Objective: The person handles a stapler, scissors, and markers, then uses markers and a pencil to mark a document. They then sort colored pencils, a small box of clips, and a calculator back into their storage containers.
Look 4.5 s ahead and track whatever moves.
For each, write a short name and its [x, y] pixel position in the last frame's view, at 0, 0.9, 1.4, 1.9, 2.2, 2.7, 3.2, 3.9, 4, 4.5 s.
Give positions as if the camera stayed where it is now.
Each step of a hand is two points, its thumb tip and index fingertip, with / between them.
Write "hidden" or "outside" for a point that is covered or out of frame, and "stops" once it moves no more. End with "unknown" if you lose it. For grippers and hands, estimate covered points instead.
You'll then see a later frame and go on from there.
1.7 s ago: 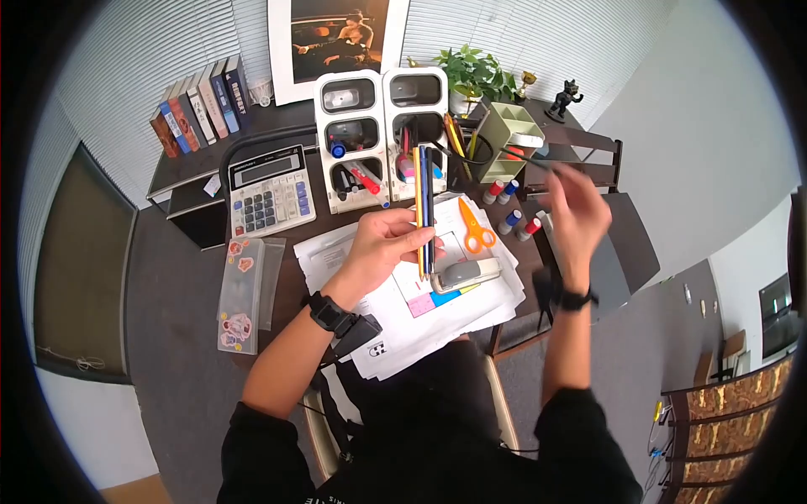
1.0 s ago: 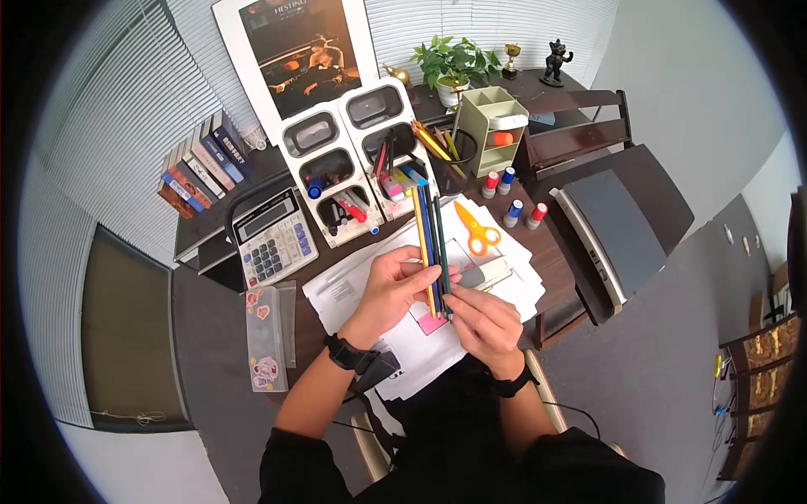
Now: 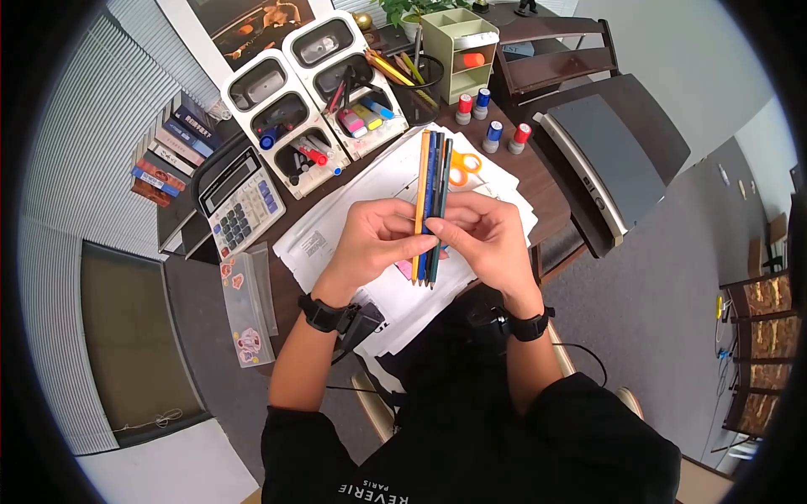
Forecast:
bunch of colored pencils: [431, 208] [444, 220] [408, 153] [418, 150] [419, 146] [421, 141] [420, 140] [401, 177] [397, 178] [389, 184]
left hand: [429, 240]/[432, 225] [435, 252]/[438, 243] [317, 178]/[345, 166] [322, 175]/[350, 162] [323, 177]/[349, 163] [323, 178]/[349, 163] [358, 177]/[375, 165] [398, 223]/[398, 170] [399, 225]/[406, 192] [404, 219]/[418, 210]
right hand: [433, 225]/[429, 202] [435, 231]/[431, 193] [396, 157]/[389, 139] [415, 156]/[404, 145] [416, 155]/[405, 144] [414, 154]/[404, 143] [414, 136]/[406, 125] [388, 189]/[381, 174] [387, 188]/[378, 173] [384, 191]/[373, 179]

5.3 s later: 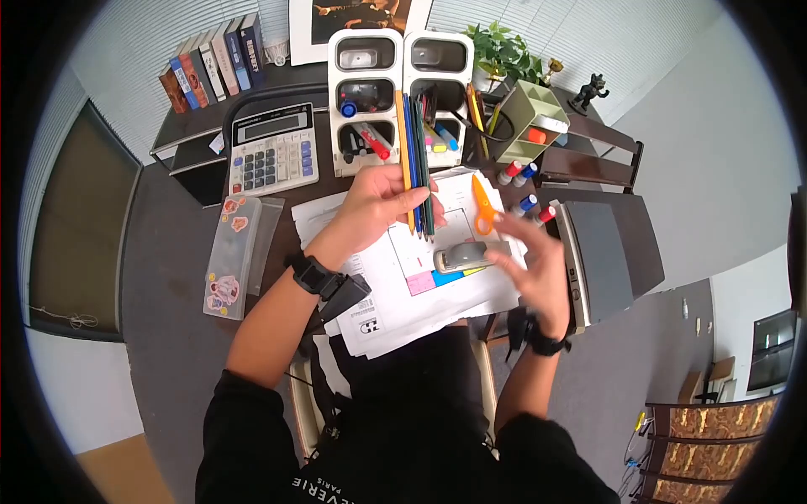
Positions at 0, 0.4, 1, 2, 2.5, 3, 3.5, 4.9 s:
bunch of colored pencils: [415, 165] [419, 176] [421, 178] [420, 169] [439, 169] [434, 180] [428, 175] [408, 162]
gray stapler: [470, 257] [477, 253] [482, 244] [468, 239] stops
left hand: [424, 192]/[433, 189] [429, 202]/[438, 198] [429, 202]/[438, 198] [425, 204]/[435, 198] [431, 206]/[433, 199] [424, 213]/[422, 200] [424, 213]/[428, 203] [423, 192]/[431, 182]
right hand: [486, 254]/[500, 217] [489, 265]/[503, 242] [488, 259]/[509, 237] [427, 169]/[421, 149] [434, 187]/[429, 163] [425, 195]/[431, 189] [422, 194]/[440, 191] [521, 124]/[519, 112]

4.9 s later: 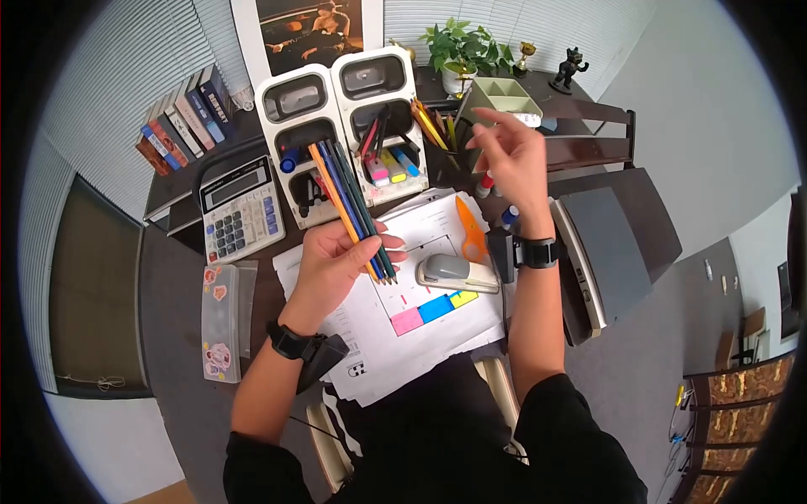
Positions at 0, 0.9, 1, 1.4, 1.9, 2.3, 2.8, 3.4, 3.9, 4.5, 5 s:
bunch of colored pencils: [353, 210] [359, 210] [356, 209] [353, 208] [344, 204] [348, 206] [350, 210] [368, 217] [378, 219] stops
lime green pencil: [451, 134] [484, 129] [486, 132] [430, 117] [425, 154] [369, 184] [369, 201] [386, 212] stops
left hand: [373, 241]/[384, 225] [377, 237]/[388, 225] [374, 236]/[385, 224] [373, 237]/[385, 225] [366, 230]/[377, 220] [372, 234]/[383, 219] [372, 238]/[382, 222] [385, 250]/[397, 241] [390, 252]/[400, 241] stops
right hand: [478, 131]/[474, 117] [493, 119]/[479, 123] [490, 122]/[479, 124] [416, 183]/[422, 152] [406, 187]/[413, 200] [379, 226]/[372, 211] [377, 248]/[367, 221] [380, 238]/[370, 221] [377, 233]/[373, 207] [377, 235]/[375, 208] [381, 235]/[377, 199]

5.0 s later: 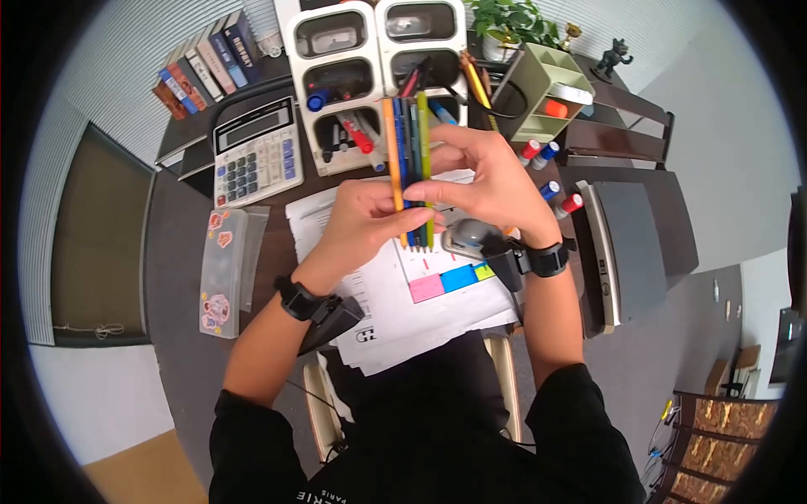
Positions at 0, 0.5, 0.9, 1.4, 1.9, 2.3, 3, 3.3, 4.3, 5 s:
bunch of colored pencils: [410, 171] [397, 166] [407, 172] [432, 202] [443, 211] [442, 225] [414, 234] [376, 252] [388, 252] [396, 254]
lime green pencil: [426, 169] [413, 161] [424, 169] [450, 206] [454, 218] [453, 235] [426, 245] [389, 261] [399, 261] [407, 264]
left hand: [425, 214]/[433, 204] [417, 198]/[424, 194] [421, 212]/[431, 207] [429, 249]/[429, 246] [421, 262]/[423, 250] [416, 270]/[421, 255] [331, 151]/[350, 174] [329, 146]/[347, 173] [360, 241]/[361, 246] [359, 238]/[360, 245]
right hand: [417, 189]/[416, 148] [551, 107]/[532, 90] [418, 206]/[420, 185] [393, 205]/[403, 203] [397, 217]/[401, 199] [414, 240]/[424, 198] [402, 231]/[397, 219] [360, 263]/[356, 251] [370, 257]/[368, 239] [372, 265]/[373, 245]

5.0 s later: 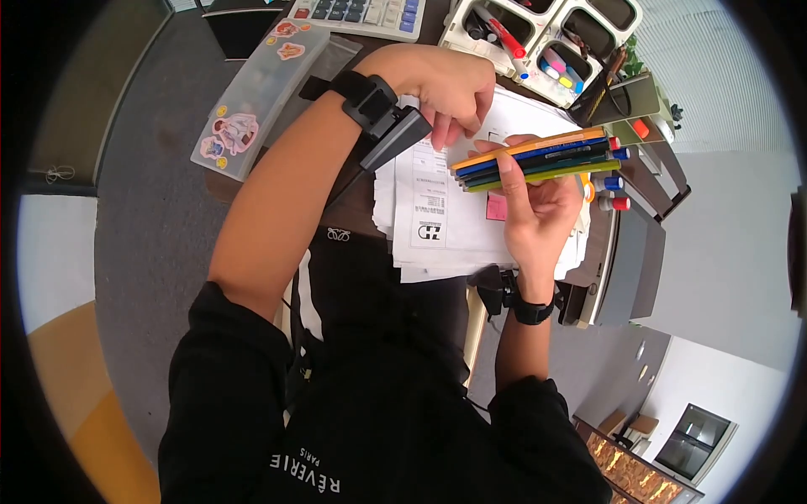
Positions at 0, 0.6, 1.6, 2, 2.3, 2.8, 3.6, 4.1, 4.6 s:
bunch of colored pencils: [536, 161] [551, 151] [557, 181] [554, 174] [558, 174] [623, 90] [603, 99] [580, 90] [573, 87]
lime green pencil: [543, 176] [557, 166] [563, 198] [562, 191] [564, 191] [632, 103] [610, 108] [585, 101] [582, 97]
left hand: [469, 126]/[459, 134] [466, 128]/[457, 133] [466, 127]/[457, 132] [467, 127]/[458, 133] [468, 127]/[460, 132] [555, 64]/[555, 83] [594, 116]/[585, 126] [582, 133]/[578, 145] [578, 121]/[577, 121]
right hand: [503, 158]/[509, 140] [525, 147]/[531, 133] [531, 175]/[539, 157] [527, 173]/[532, 157] [535, 170]/[542, 157] [617, 87]/[608, 71] [603, 102]/[588, 90] [578, 122]/[573, 97] [660, 105]/[655, 99]

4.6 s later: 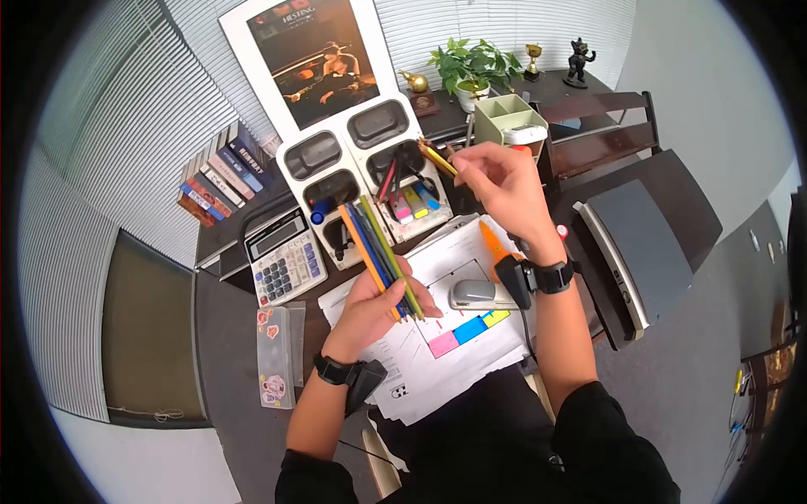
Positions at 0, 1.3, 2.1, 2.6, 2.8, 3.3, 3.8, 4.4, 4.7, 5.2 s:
bunch of colored pencils: [380, 261] [389, 267] [383, 266] [377, 264] [378, 264] [377, 262] [361, 261] [356, 259] [355, 257] [364, 258]
lime green pencil: [393, 257] [404, 266] [398, 264] [393, 262] [395, 261] [396, 260] [379, 255] [369, 253] [366, 251] [375, 255]
yellow and brown pencil pair: [438, 159] [438, 159] [438, 159] [450, 150] [455, 154] [440, 185] [381, 252] [372, 252] [375, 254] [383, 253]
left hand: [399, 280]/[408, 271] [409, 286]/[420, 289] [400, 276]/[412, 278] [392, 272]/[407, 275] [393, 270]/[408, 271] [396, 271]/[416, 258] [380, 267]/[396, 244] [375, 264]/[388, 249] [372, 260]/[384, 244] [391, 268]/[403, 252]
right hand: [458, 169]/[456, 164] [434, 190]/[427, 183] [462, 171]/[440, 145] [471, 154]/[448, 143] [486, 145]/[451, 145] [488, 167]/[457, 209] [399, 279]/[419, 288] [396, 285]/[390, 283] [402, 278]/[391, 272] [405, 278]/[411, 262]

